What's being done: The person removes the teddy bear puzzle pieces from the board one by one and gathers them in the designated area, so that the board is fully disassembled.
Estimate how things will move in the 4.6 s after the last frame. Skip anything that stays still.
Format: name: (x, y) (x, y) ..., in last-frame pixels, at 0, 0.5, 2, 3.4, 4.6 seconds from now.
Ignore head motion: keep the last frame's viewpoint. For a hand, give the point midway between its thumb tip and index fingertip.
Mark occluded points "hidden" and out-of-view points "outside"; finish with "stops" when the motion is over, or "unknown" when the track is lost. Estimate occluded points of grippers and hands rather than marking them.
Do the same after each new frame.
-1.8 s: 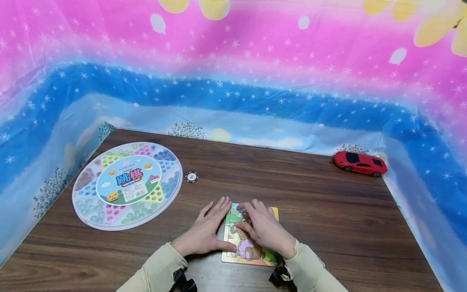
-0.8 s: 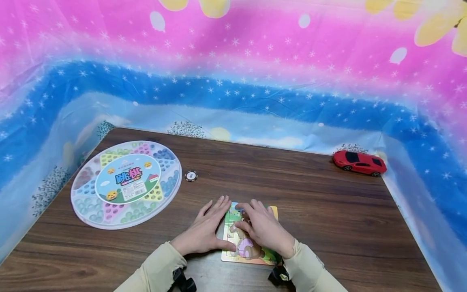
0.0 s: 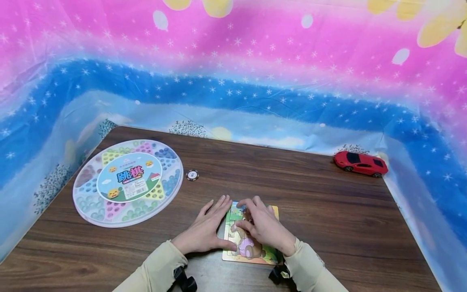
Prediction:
blue and green corner puzzle piece: (236, 212) (238, 211) (303, 216) stops
right hand: (232, 211) (233, 210) (297, 208) stops

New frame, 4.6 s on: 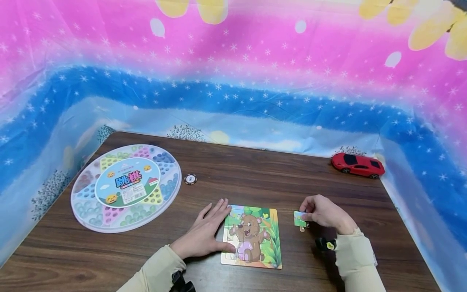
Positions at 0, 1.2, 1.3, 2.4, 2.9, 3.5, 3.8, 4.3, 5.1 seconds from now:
right hand: (294, 212) (281, 200) (277, 201) (259, 211) (256, 213) (252, 214) (252, 214) (251, 215) (241, 218)

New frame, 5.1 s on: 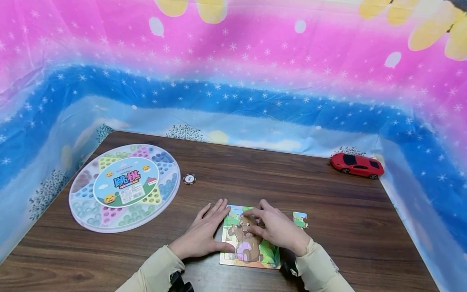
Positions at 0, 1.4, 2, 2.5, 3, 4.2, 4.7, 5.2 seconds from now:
puzzle piece with bear's head: (249, 219) (249, 219) (249, 218) (250, 218) (250, 217) (250, 216) (297, 200) (323, 214)
right hand: (240, 218) (238, 218) (237, 218) (238, 217) (238, 216) (237, 213) (280, 195) (310, 209)

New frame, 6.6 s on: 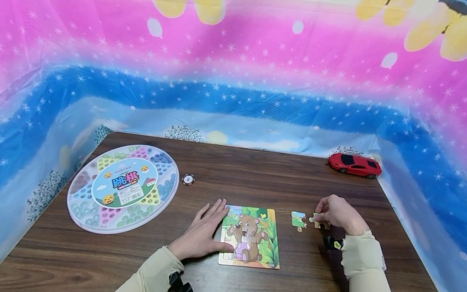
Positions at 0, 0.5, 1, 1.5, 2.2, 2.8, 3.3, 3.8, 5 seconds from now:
right hand: (308, 214) (308, 214) (308, 214) (306, 209) (302, 201) (298, 198) (275, 201) (255, 214) (255, 218)

